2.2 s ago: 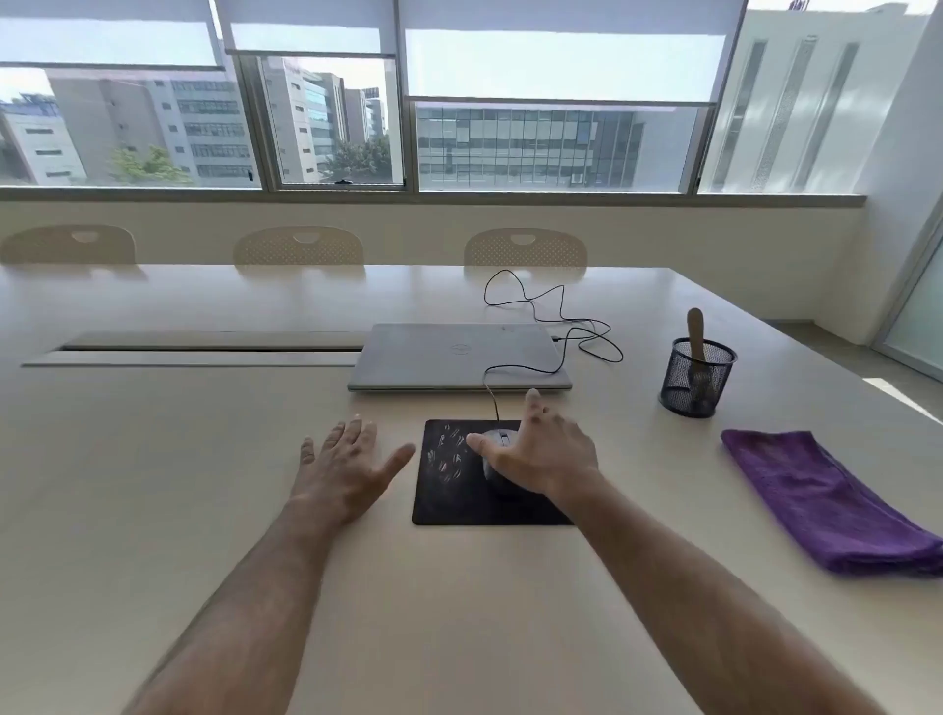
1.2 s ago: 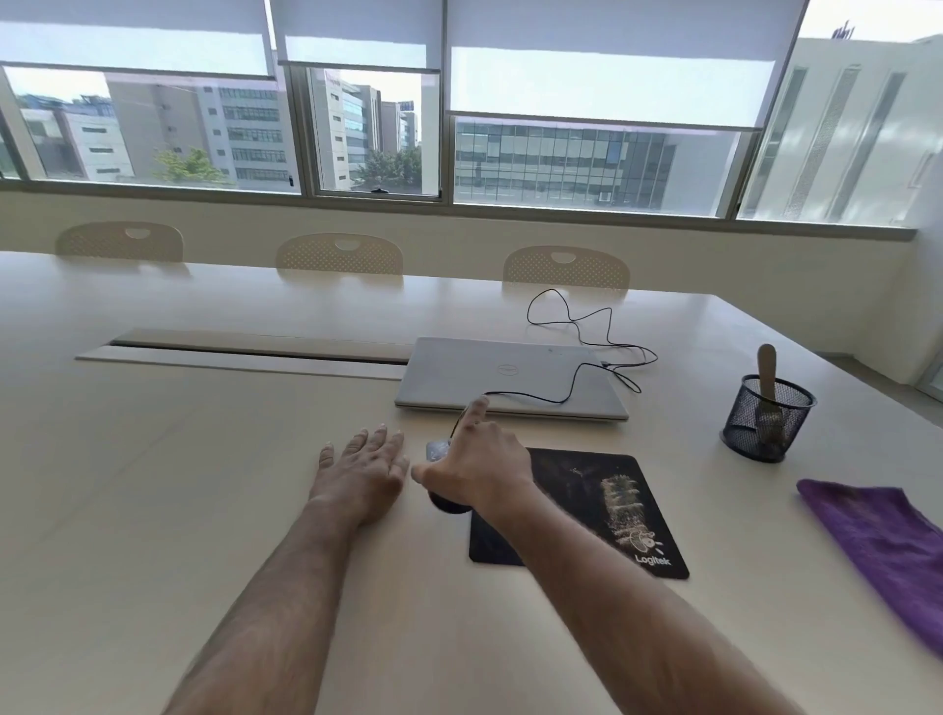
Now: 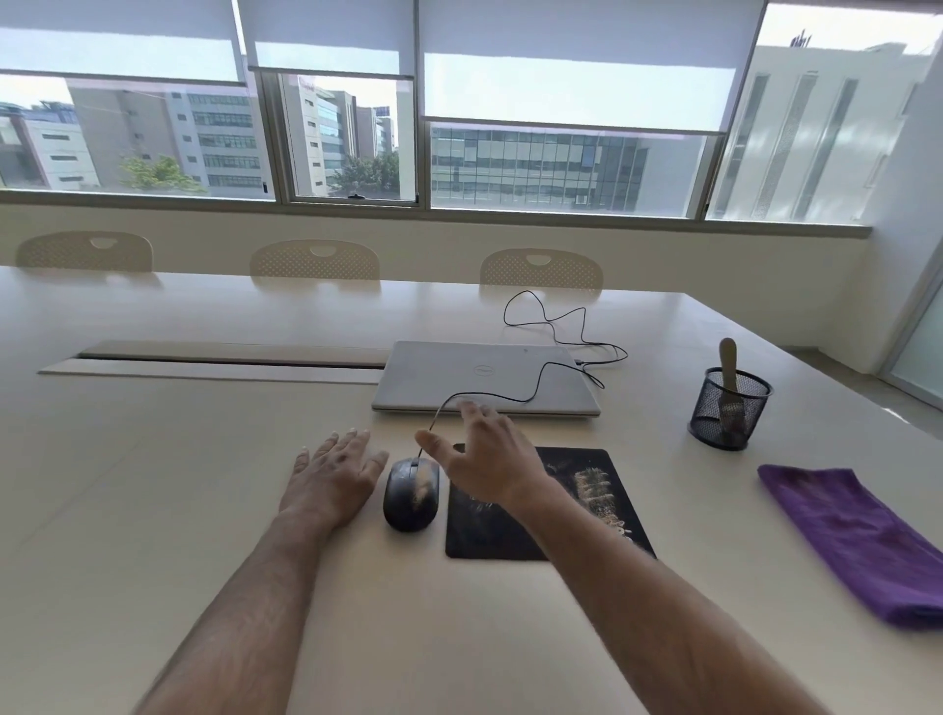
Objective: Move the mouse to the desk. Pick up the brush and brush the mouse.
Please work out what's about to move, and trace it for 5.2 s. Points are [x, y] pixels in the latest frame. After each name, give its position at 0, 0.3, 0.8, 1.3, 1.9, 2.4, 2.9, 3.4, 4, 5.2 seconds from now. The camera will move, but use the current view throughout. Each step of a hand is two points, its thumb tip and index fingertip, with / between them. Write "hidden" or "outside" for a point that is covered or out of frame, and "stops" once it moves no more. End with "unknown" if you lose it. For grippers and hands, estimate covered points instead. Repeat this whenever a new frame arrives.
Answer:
wooden-handled brush: [729, 388] [729, 388] [729, 388] [729, 388] [729, 388] [744, 375] [763, 315] [613, 311] [469, 390] [448, 423]
left hand: [379, 450]/[362, 425] [401, 427]/[374, 398] [571, 427]/[535, 387] [708, 461]/[661, 417] [719, 464]/[670, 424] [719, 464]/[670, 424] [723, 454]/[676, 417] [562, 404]/[523, 368] [401, 461]/[381, 418] [413, 527]/[376, 403]
right hand: [420, 430]/[460, 398] [507, 447]/[543, 396] [648, 452]/[689, 401] [734, 408]/[774, 371] [725, 361]/[746, 332] [744, 353]/[742, 351] [782, 289]/[791, 283] [630, 283]/[639, 278] [480, 368]/[483, 362] [459, 390]/[457, 390]

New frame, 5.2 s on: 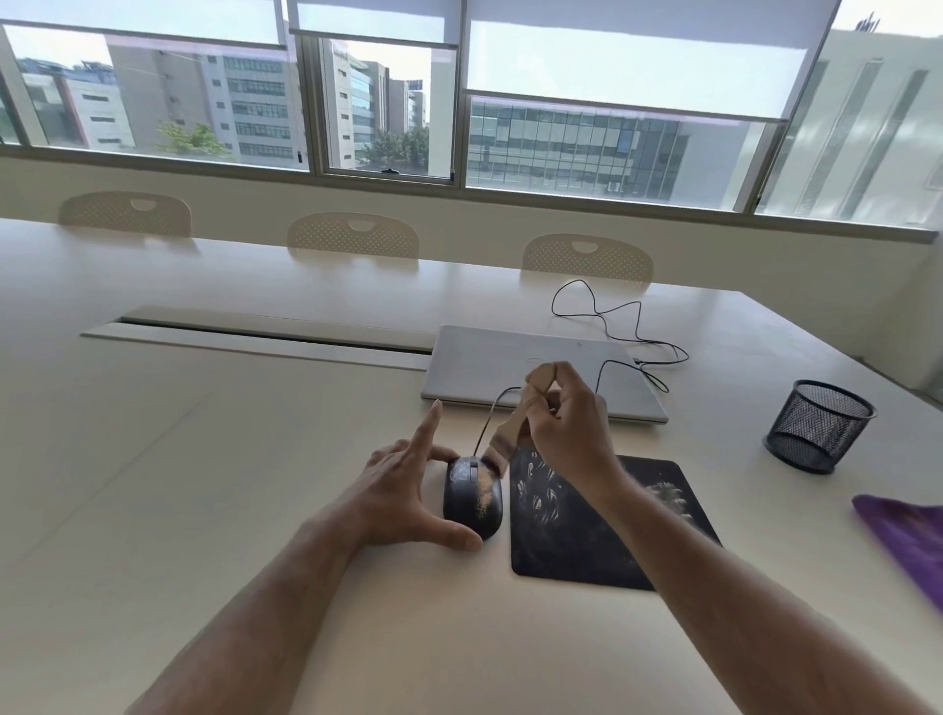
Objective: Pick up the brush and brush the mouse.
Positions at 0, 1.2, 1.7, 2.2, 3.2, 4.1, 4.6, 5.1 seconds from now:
wooden-handled brush: [516, 423] [524, 432] [513, 438] [515, 446] [528, 477] [519, 411] [525, 406] [508, 416]
right hand: [532, 388]/[530, 388] [539, 390]/[537, 384] [526, 404]/[526, 398] [525, 416]/[525, 410] [536, 459]/[533, 450] [526, 397]/[520, 387] [545, 370]/[547, 370] [524, 374]/[527, 381]

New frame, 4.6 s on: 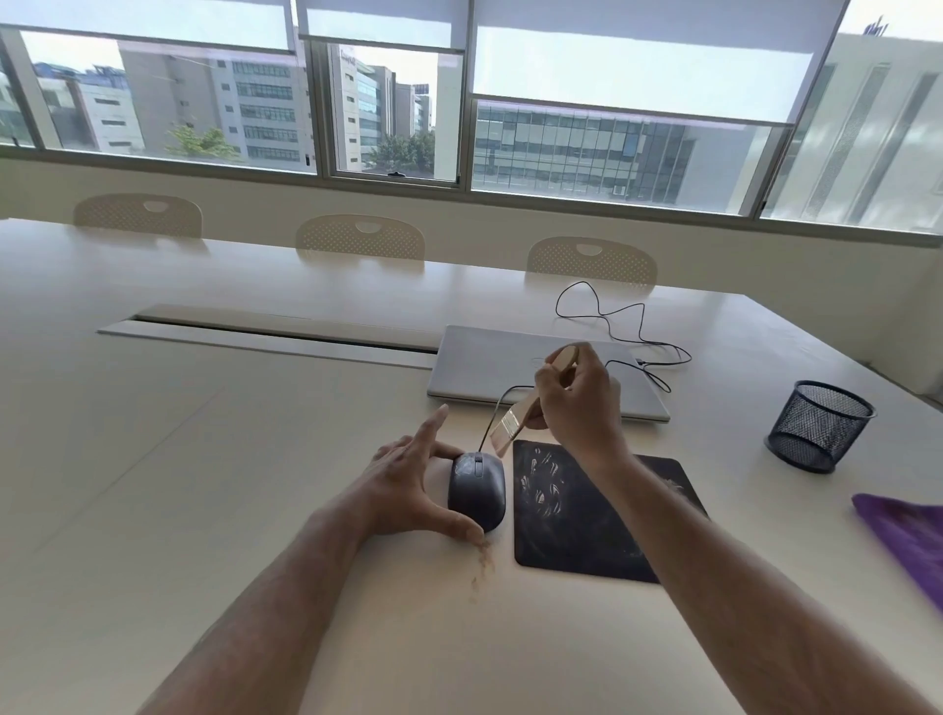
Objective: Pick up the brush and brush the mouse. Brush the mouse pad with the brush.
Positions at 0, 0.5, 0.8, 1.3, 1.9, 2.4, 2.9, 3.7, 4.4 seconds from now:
black wired computer mouse: [476, 491] [476, 491] [476, 491] [476, 491] [476, 492] [476, 494] [478, 492] [504, 489] [504, 489]
wooden-handled brush: [529, 402] [512, 412] [516, 416] [509, 419] [517, 427] [522, 473] [528, 496] [727, 432] [670, 455]
left hand: [482, 532]/[446, 402] [483, 530]/[445, 401] [482, 529]/[446, 402] [482, 528]/[446, 401] [482, 532]/[446, 405] [480, 532]/[445, 405] [481, 533]/[447, 408] [566, 500]/[516, 431] [679, 529]/[595, 449]
right hand: [548, 367]/[550, 367] [528, 371]/[530, 378] [526, 377]/[523, 386] [514, 378]/[512, 382] [517, 406]/[516, 412] [523, 445]/[525, 448] [533, 464]/[535, 467] [731, 430]/[737, 425] [666, 454]/[671, 453]

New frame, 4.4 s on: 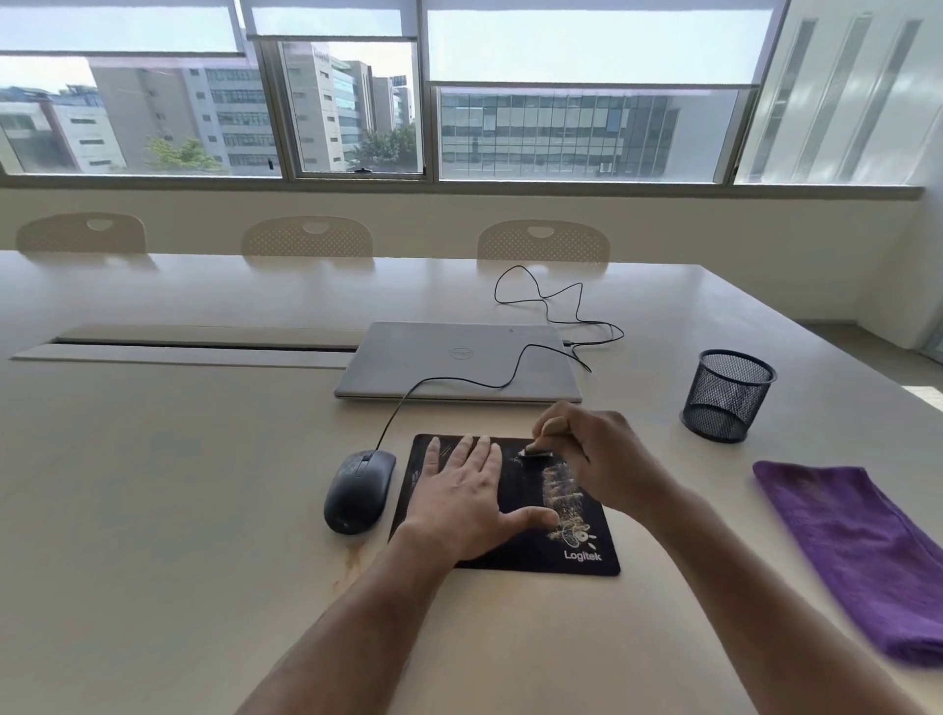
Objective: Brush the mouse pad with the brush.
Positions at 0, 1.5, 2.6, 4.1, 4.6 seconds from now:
wooden-handled brush: [548, 439] [566, 407] [554, 436] [571, 419] [572, 435]
left hand: [552, 515]/[493, 438] [553, 511]/[494, 439] [551, 502]/[493, 439] [505, 468]/[500, 434] [506, 479]/[511, 435]
right hand: [545, 438]/[547, 438] [568, 388]/[569, 395] [556, 416]/[550, 432] [570, 404]/[562, 425] [574, 411]/[572, 433]

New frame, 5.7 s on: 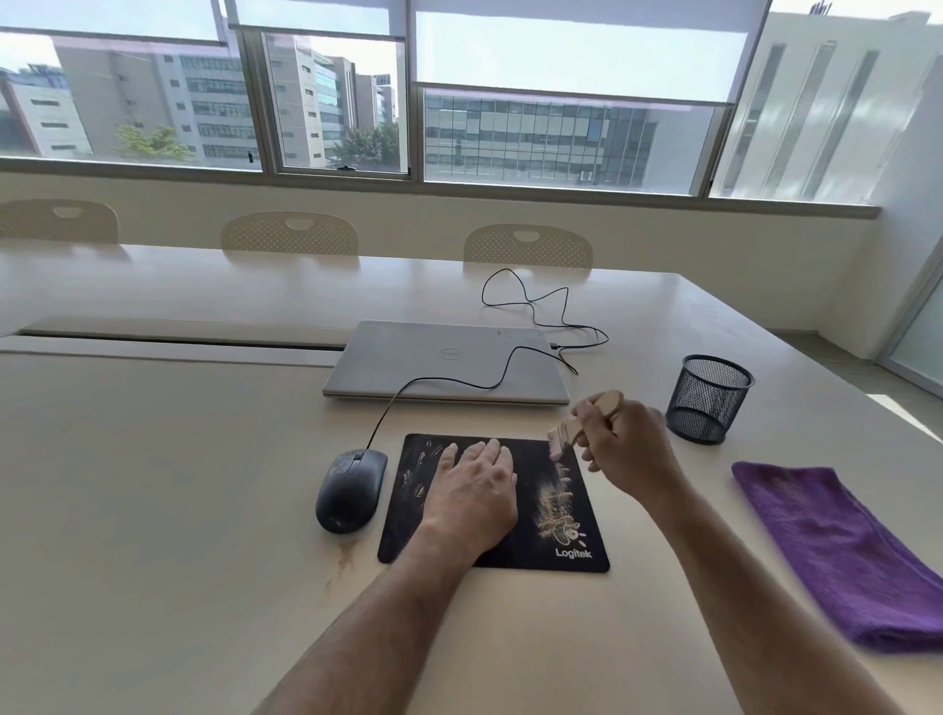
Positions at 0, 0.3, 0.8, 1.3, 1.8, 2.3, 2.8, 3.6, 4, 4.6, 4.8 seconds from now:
wooden-handled brush: [581, 425] [587, 427] [590, 444] [603, 440] [602, 466] [591, 452] [595, 463] [584, 446] [575, 451] [584, 445] [566, 452]
left hand: [509, 469]/[506, 438] [510, 469]/[506, 439] [510, 471]/[510, 442] [510, 470]/[511, 444] [503, 478]/[514, 484] [504, 481]/[516, 471] stops
right hand: [580, 409]/[576, 434] [590, 408]/[583, 431] [596, 418]/[593, 450] [605, 415]/[599, 446] [600, 426]/[601, 464] [585, 423]/[589, 457] [593, 418]/[594, 456] [573, 420]/[576, 456] [566, 424]/[572, 460] [574, 408]/[578, 451] [552, 424]/[563, 465]

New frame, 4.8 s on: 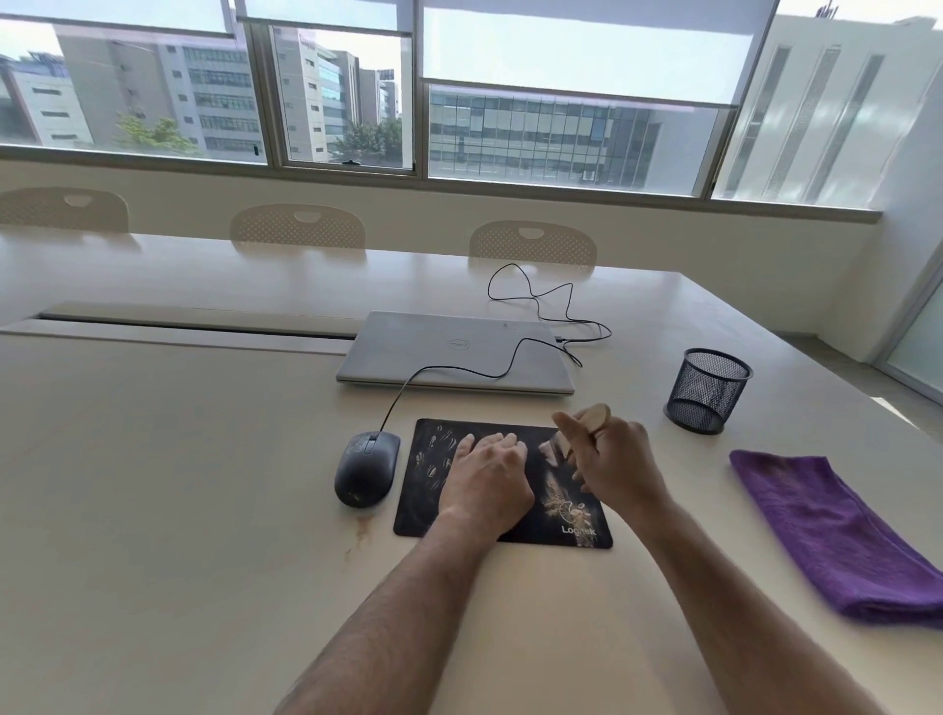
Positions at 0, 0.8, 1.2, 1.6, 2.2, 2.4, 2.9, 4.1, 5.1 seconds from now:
wooden-handled brush: [573, 435] [582, 429] [581, 439] [585, 427] [572, 453] [578, 442] [576, 472] [609, 458] [628, 474]
left hand: [512, 465]/[523, 459] [514, 463]/[523, 460] [512, 465]/[523, 469] [514, 463]/[517, 472] [507, 471]/[519, 479] [506, 471]/[519, 479] [508, 472]/[521, 478] [513, 473]/[527, 472] [524, 479]/[530, 471]
right hand: [560, 408]/[570, 447] [564, 406]/[571, 447] [561, 415]/[572, 452] [567, 404]/[568, 430] [564, 420]/[569, 462] [565, 418]/[570, 462] [561, 439]/[570, 481] [598, 426]/[605, 479] [615, 437]/[622, 488]

